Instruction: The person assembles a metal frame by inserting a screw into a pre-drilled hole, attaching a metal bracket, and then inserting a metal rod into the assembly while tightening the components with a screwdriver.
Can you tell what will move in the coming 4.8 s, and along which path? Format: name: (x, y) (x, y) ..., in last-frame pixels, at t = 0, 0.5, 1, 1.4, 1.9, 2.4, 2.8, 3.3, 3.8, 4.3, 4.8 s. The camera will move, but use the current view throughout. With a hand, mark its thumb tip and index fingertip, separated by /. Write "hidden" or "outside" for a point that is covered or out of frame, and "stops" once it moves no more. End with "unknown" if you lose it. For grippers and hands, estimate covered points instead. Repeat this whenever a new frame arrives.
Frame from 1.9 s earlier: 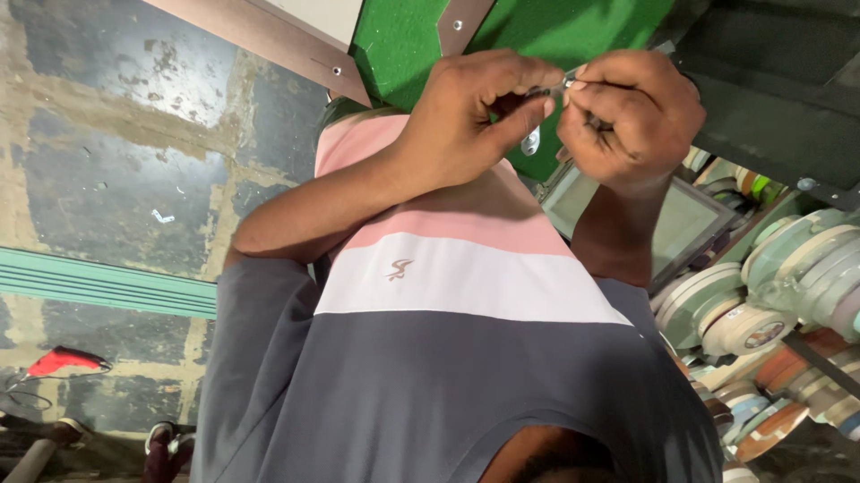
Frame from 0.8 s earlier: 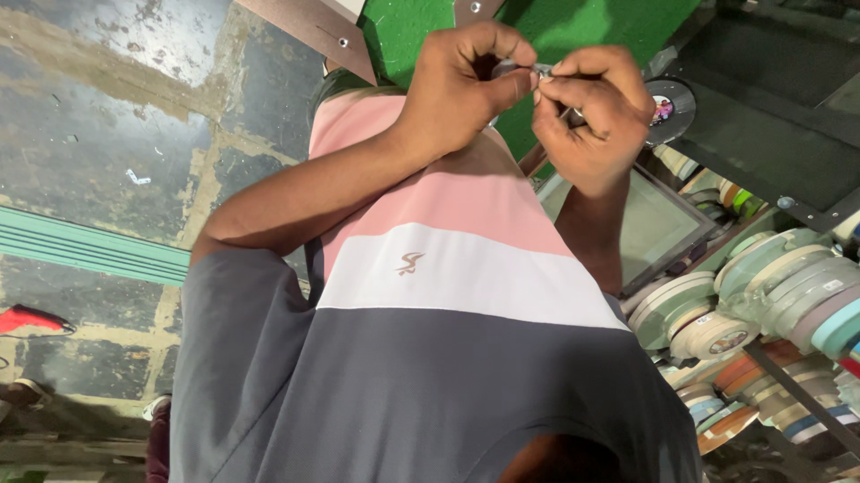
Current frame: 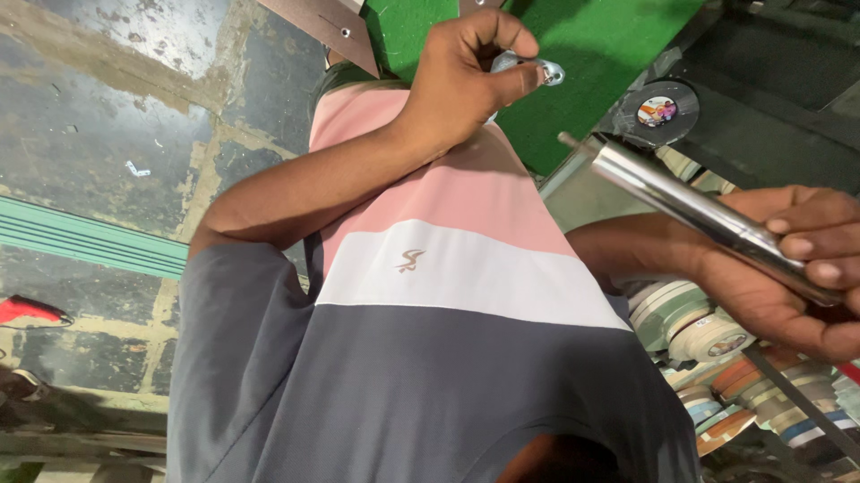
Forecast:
silver metal corner bracket: (532, 68) (527, 74) (529, 75) (521, 73) (533, 79) (529, 48) (520, 31) outside (579, 88) (600, 114) (607, 114)
chrome-handled screwdriver: (699, 212) (688, 172) (675, 167) (696, 174) (713, 174) (588, 178) (618, 182) (624, 133) (571, 139) (571, 155) (575, 155)
left hand: (537, 74)/(527, 57) (535, 79)/(523, 64) (538, 79)/(529, 65) (541, 81)/(533, 63) (548, 88)/(548, 70) (540, 60)/(535, 38) (531, 39)/(527, 25) (508, 36)/(503, 21) (549, 121)/(538, 113) (551, 145)/(559, 139) (559, 143)/(568, 142)
right hand: outside/(813, 280) (857, 279)/(808, 240) (819, 297)/(775, 240) outside/(803, 244) outside/(847, 244) (619, 374)/(616, 304) (652, 333)/(723, 286) (617, 199)/(709, 191) (549, 181)/(557, 170) (583, 193)/(563, 164) (578, 187)/(562, 157)

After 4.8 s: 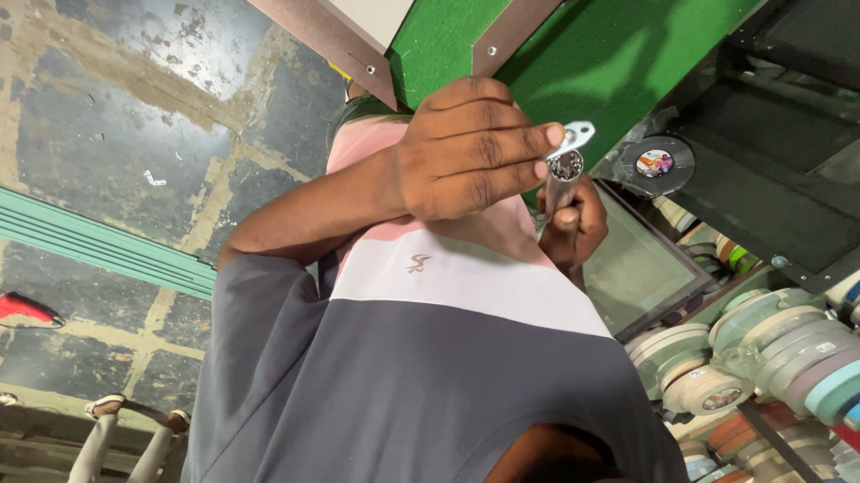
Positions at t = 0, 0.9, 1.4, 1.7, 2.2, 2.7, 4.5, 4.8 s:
silver metal corner bracket: (571, 137) (572, 143) (572, 145) (571, 148) (566, 138) (560, 98) (462, 32) (481, 35)
chrome-handled screwdriver: (562, 182) (556, 189) (561, 184) (565, 183) (558, 180) (554, 162) (642, 23) (519, 90)
left hand: (533, 162)/(538, 160) (535, 173)/(536, 164) (533, 175)/(533, 168) (537, 180)/(531, 170) (532, 165)/(529, 161) (537, 128)/(534, 116) (462, 45)/(457, 26) (485, 53)/(479, 19)
right hand: (564, 211)/(550, 185) (555, 212)/(547, 214) (534, 205)/(553, 188) (531, 195)/(561, 181) (526, 195)/(562, 175) (527, 188)/(563, 169) outside/(630, 1) (498, 83)/(512, 77)

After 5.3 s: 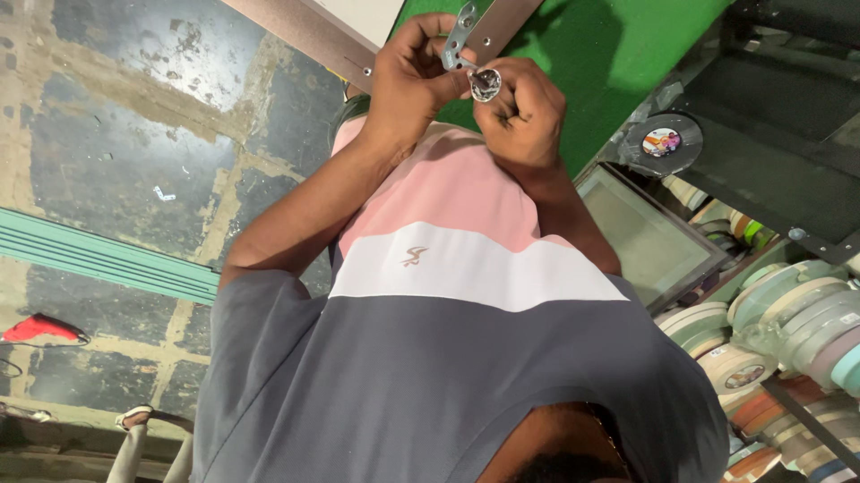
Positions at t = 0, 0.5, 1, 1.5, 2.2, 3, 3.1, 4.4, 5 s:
silver metal corner bracket: (458, 38) (448, 42) (444, 42) (447, 39) (465, 61) (444, 32) (445, 34) (459, 27) (504, 24)
chrome-handled screwdriver: (488, 87) (478, 88) (567, 93) (527, 130) (527, 131) (530, 126) (514, 124) (521, 171) (531, 186)
left hand: (468, 76)/(457, 26) (469, 78)/(453, 30) (466, 55)/(443, 15) (470, 52)/(444, 13) (466, 63)/(459, 33) (467, 45)/(457, 21) (466, 42)/(455, 16) (478, 54)/(471, 20) (511, 45)/(511, 25)
right hand: (481, 89)/(490, 77) (471, 96)/(485, 72) (537, 146)/(569, 98) (529, 162)/(553, 124) (534, 177)/(552, 133) (592, 258)/(589, 206) (581, 247)/(569, 204) (530, 285)/(600, 232) (612, 307)/(626, 254)

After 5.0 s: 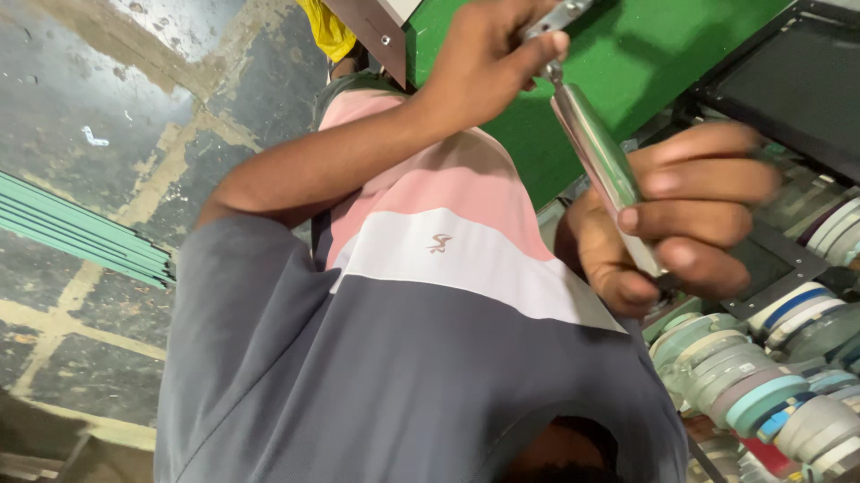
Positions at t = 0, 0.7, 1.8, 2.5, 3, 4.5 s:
silver metal corner bracket: (555, 21) (561, 54) (554, 25) hidden hidden (583, 147)
chrome-handled screwdriver: (602, 174) (610, 150) (602, 162) (561, 196) (550, 178) (676, 131)
left hand: (558, 43)/(561, 24) (572, 34)/(559, 59) outside/(575, 23) (586, 73)/(505, 110) (588, 68)/(553, 99) (558, 204)/(622, 95)
right hand: (670, 304)/(695, 252) (662, 227)/(643, 181) (673, 298)/(699, 260) (575, 236)/(595, 195) (576, 217)/(557, 184) (601, 151)/(613, 141)

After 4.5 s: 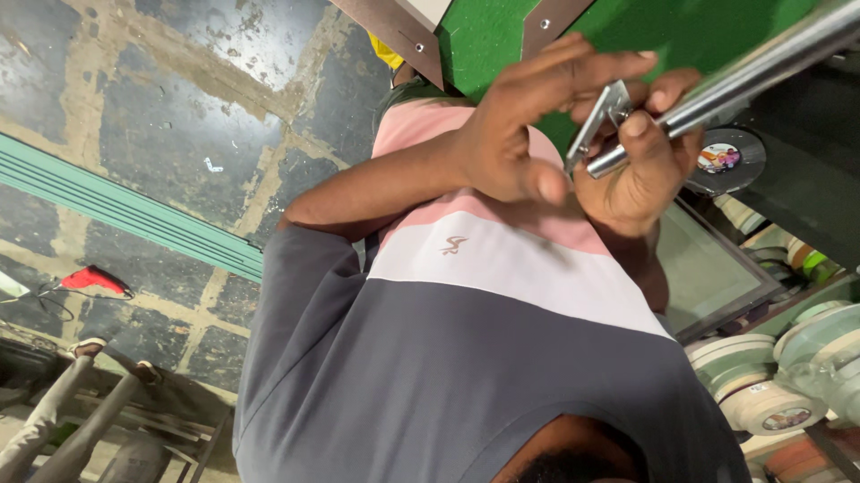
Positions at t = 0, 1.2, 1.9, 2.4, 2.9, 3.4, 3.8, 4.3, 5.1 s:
silver metal corner bracket: (599, 121) (633, 50) (563, 36) (585, 68) (595, 72) hidden hidden hidden hidden
chrome-handled screwdriver: (732, 86) (662, 26) (719, 136) (657, 186) (651, 205) (687, 197) (595, 185) (606, 197) (570, 198)
left hand: (550, 194)/(633, 55) (614, 63)/outside outside/(612, 44) (585, 12)/(593, 88) (597, 19)/(605, 84) outside/(596, 28) outside/(571, 53) outside outside/(541, 1)
right hand: (634, 121)/(652, 107) (624, 98)/(661, 51) (818, 292)/(775, 242) (823, 418)/(757, 390) (749, 423)/(729, 390) outside/(849, 384) (668, 440)/(705, 357) (742, 402)/(720, 336) (649, 402)/(689, 322)

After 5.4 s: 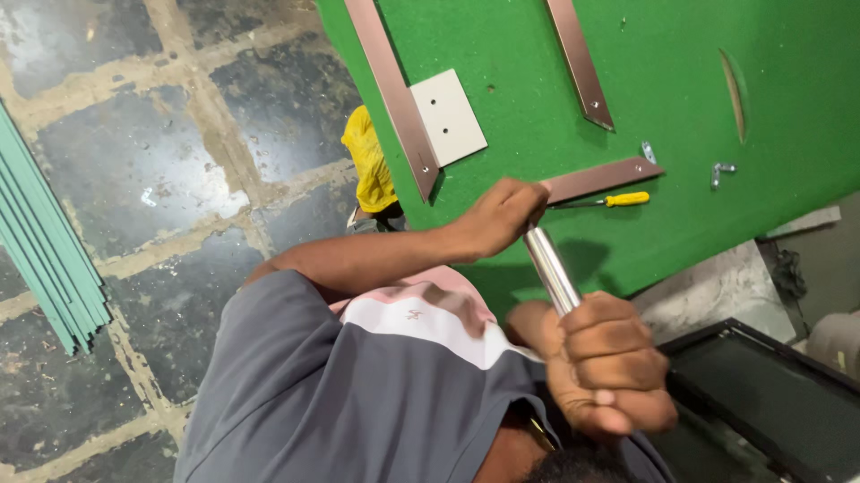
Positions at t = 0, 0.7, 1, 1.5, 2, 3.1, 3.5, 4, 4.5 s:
chrome-handled screwdriver: (558, 279) (568, 285) (554, 263) (556, 258) (555, 257) (541, 242) (547, 252) (551, 256) (545, 264)
left hand: (543, 193)/(524, 229) (558, 159)/(547, 215) (550, 156)/(540, 213) (549, 161)/(542, 209) (553, 174)/(545, 203) (551, 175)/(539, 207) (569, 174)/(560, 203) (563, 187)/(551, 217) (537, 180)/(532, 181)
right hand: (606, 436)/(600, 390) (617, 466)/(604, 408) (591, 407)/(603, 387) (582, 398)/(613, 379) (585, 407)/(596, 386) (575, 408)/(571, 380) (585, 364)/(596, 345) (601, 372)/(610, 350) (567, 294)/(555, 270)

